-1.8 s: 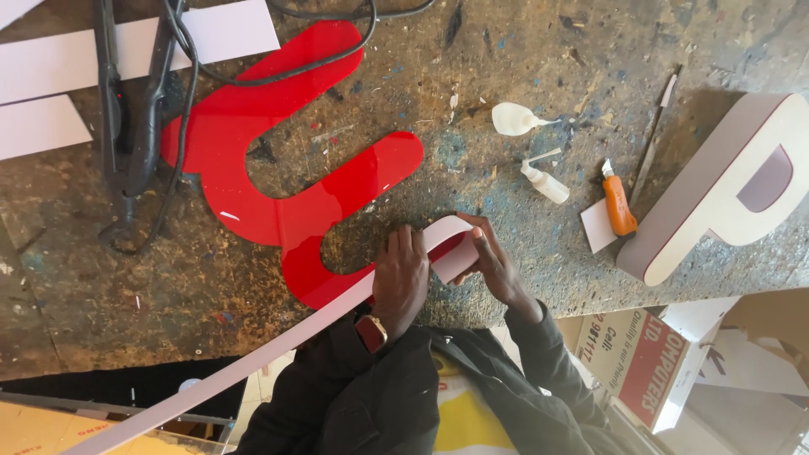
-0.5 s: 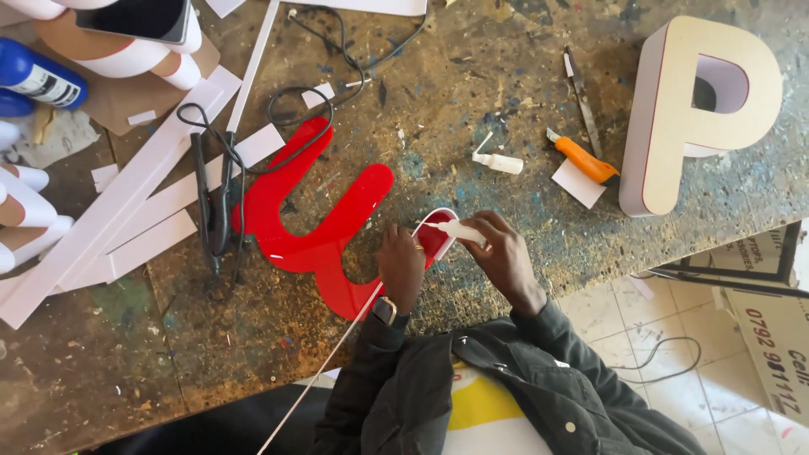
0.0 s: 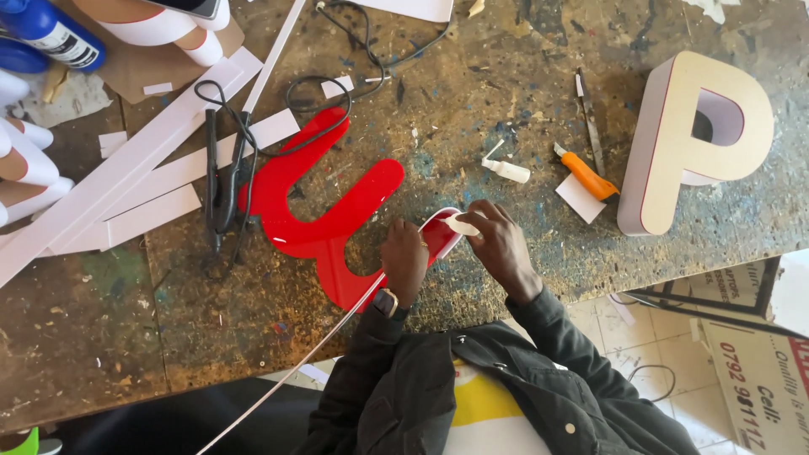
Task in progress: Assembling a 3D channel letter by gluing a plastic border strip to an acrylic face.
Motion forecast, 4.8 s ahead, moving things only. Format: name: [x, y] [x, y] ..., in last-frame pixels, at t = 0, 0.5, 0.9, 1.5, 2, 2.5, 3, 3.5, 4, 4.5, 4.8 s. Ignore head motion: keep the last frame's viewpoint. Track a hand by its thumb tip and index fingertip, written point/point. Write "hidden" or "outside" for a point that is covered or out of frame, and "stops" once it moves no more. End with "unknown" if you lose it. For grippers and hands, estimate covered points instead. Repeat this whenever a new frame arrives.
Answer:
white squeeze glue bottle: [463, 227] [460, 231] [464, 231] [456, 235] [452, 240] [462, 241] [448, 161] [440, 157] stops
small white spray bottle with thin nozzle: [511, 171] [511, 171] [511, 171] [511, 171] [511, 171] [511, 171] [511, 171] [518, 178] [479, 234] [477, 242] [488, 212]
left hand: [421, 233]/[413, 238] [422, 233]/[414, 237] [421, 232]/[414, 236] [416, 235]/[414, 235] [413, 239]/[411, 236] [409, 241]/[408, 236] [419, 247]/[405, 232] stops
right hand: [464, 230]/[457, 223] [460, 234]/[452, 229] [462, 236]/[457, 228] [454, 242]/[448, 234] [450, 246]/[445, 239] [454, 246]/[452, 237] [438, 169]/[457, 140] [521, 180]/[509, 174] [474, 221]/[466, 236] [472, 228]/[472, 228] [484, 204]/[493, 199]

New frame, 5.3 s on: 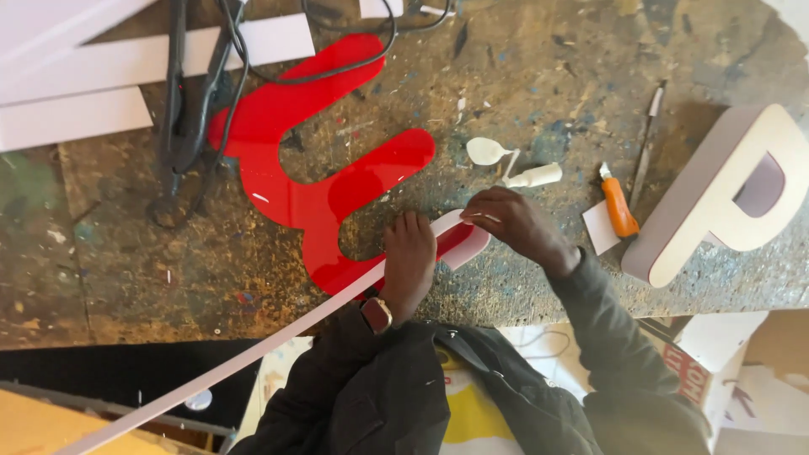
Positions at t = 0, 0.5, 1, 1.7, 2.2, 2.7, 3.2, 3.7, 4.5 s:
long white plastic border strip: [360, 286] [358, 281] [357, 282] [359, 282] [357, 287] [358, 282] [348, 286] [344, 295] [344, 294]
left hand: [424, 236]/[418, 233] [424, 244]/[422, 240] [423, 242]/[422, 241] [422, 247]/[419, 245] [417, 252]/[415, 246] [422, 253]/[416, 239] [406, 260]/[399, 245] [406, 260]/[403, 250] [403, 251]/[402, 250]
right hand: [466, 220]/[462, 215] [463, 214]/[450, 212] [462, 222]/[447, 218] [459, 234]/[438, 225] [464, 242]/[443, 228] [463, 233]/[443, 234] [470, 234]/[445, 232] [475, 239]/[445, 233] [449, 232]/[431, 224]

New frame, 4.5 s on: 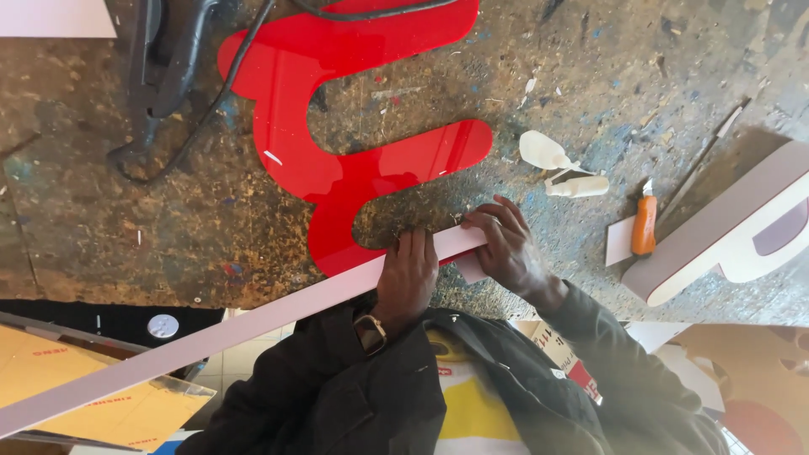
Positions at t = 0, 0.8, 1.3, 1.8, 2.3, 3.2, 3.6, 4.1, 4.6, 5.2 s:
long white plastic border strip: [354, 282] [354, 281] [351, 280] [356, 272] [355, 276] [430, 236] [437, 238] [438, 243] [436, 240] [433, 231]
white squeeze glue bottle: [544, 150] [544, 150] [544, 150] [539, 150] [510, 307] [441, 275] [435, 277] [424, 273] [420, 280] [423, 292]
left hand: [426, 245]/[425, 242] [425, 244]/[423, 248] [422, 256]/[422, 245] [423, 258]/[420, 244] [420, 259]/[424, 243] [414, 247]/[418, 237] [418, 252]/[418, 240] [416, 259]/[417, 241] [413, 259]/[419, 239] [406, 248]/[414, 226]
right hand: [480, 232]/[464, 221] [478, 227]/[465, 228] [465, 243]/[459, 232] [533, 162]/[553, 157] [497, 316]/[511, 297] [437, 276]/[448, 283] [429, 281]/[441, 285] [417, 279]/[429, 283] [416, 289]/[428, 292] [421, 305]/[431, 305]

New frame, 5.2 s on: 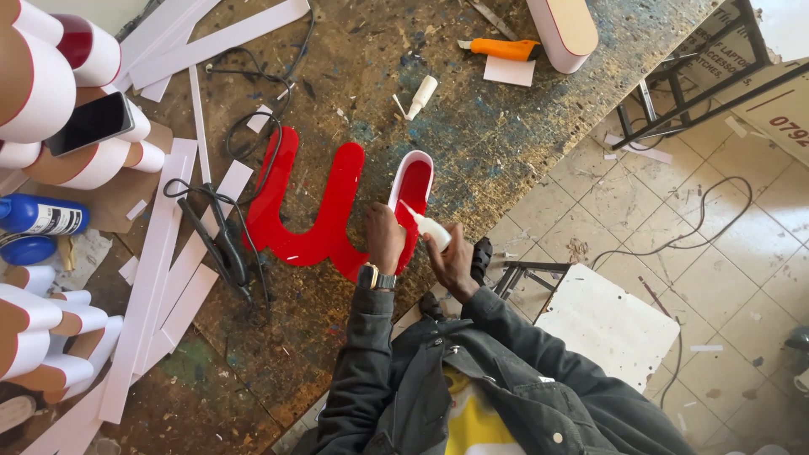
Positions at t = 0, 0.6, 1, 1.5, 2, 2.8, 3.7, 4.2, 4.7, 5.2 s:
long white plastic border strip: [392, 201] [374, 270] [375, 267] [373, 290] [377, 290] [374, 293] [371, 291] stops
white squeeze glue bottle: [434, 233] [450, 113] stops
small white spray bottle with thin nozzle: [423, 95] [423, 95] [423, 95] [423, 95] [423, 95] [423, 95] [423, 95] [410, 95] [440, 204] [441, 231]
left hand: [395, 225]/[381, 211] [391, 225]/[379, 211] [389, 221]/[380, 204] [390, 236]/[387, 236] [392, 238]/[386, 238] [385, 237]/[383, 240] [396, 241]/[384, 237] stops
right hand: [422, 234]/[438, 230] [450, 133]/[463, 108] [394, 186]/[396, 191] [408, 184]/[405, 187] [413, 187]/[407, 191] [421, 183]/[411, 192] [410, 184]/[398, 190] [416, 101]/[405, 99] [452, 183]/[441, 219] [440, 214]/[440, 238]

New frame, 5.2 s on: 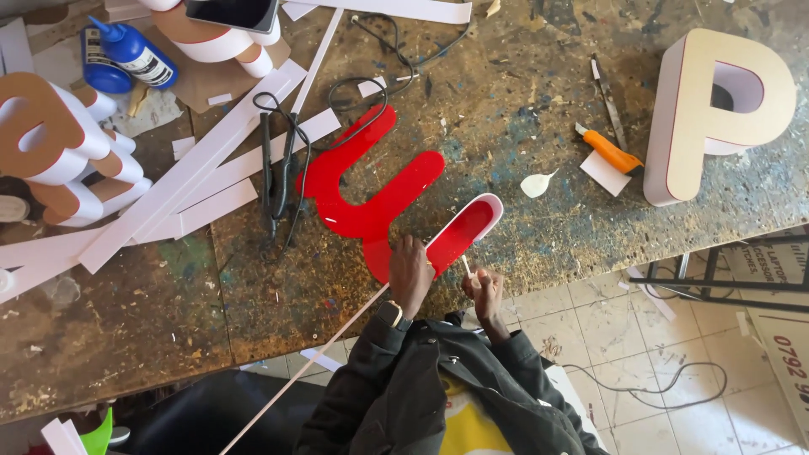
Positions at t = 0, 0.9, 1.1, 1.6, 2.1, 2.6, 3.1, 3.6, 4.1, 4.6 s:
white squeeze glue bottle: [535, 185] [535, 185] [535, 185] [500, 247] [465, 266] [459, 267] [451, 274] [447, 277] [518, 232] [507, 173]
small white spray bottle with thin nozzle: [477, 282] [553, 209] [546, 202] stops
right hand: [481, 265]/[466, 284] [546, 213]/[576, 210] [538, 199]/[564, 190] [485, 247]/[499, 240] [452, 265]/[468, 262] [447, 268]/[463, 266] [437, 277]/[452, 272] [436, 281]/[453, 273] [509, 231]/[526, 223] [500, 181]/[518, 166]

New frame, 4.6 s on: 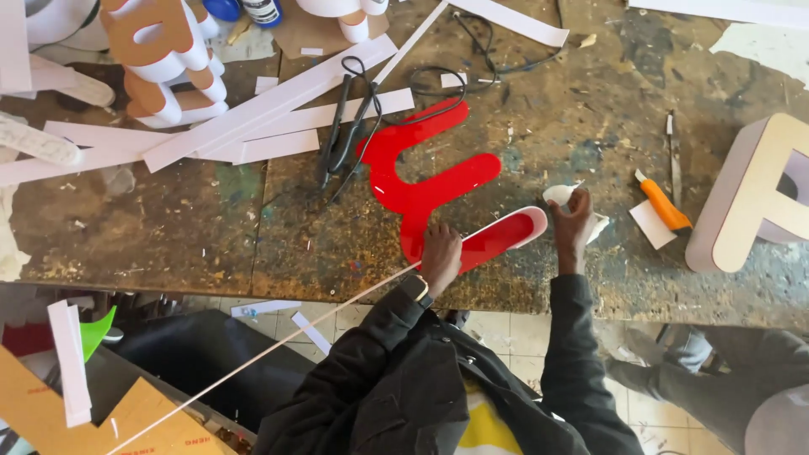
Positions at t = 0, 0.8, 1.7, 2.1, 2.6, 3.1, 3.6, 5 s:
red acrylic letter m face: [420, 196] [420, 196] [420, 196] [420, 196] [420, 196] [422, 194] [413, 193] [416, 178]
long white plastic border strip: [411, 268] [409, 265] [411, 266] [410, 265] [411, 265] [412, 267] [427, 259] [439, 235]
small white spray bottle with thin nozzle: [597, 227] [561, 256] [501, 280] [495, 283] [541, 270] [593, 217] stops
left hand: [453, 255]/[448, 242] [451, 249]/[446, 242] [461, 257]/[446, 240] [456, 253]/[446, 240] [455, 252]/[446, 240] [453, 253]/[448, 242] [460, 239]/[453, 232] [479, 200]/[473, 205]
right hand: [549, 200]/[572, 191] [545, 268]/[549, 254] [510, 265]/[489, 286] [498, 268]/[486, 283] [557, 260]/[535, 260] [531, 229]/[523, 230] [530, 186]/[523, 188] [484, 169]/[482, 177]

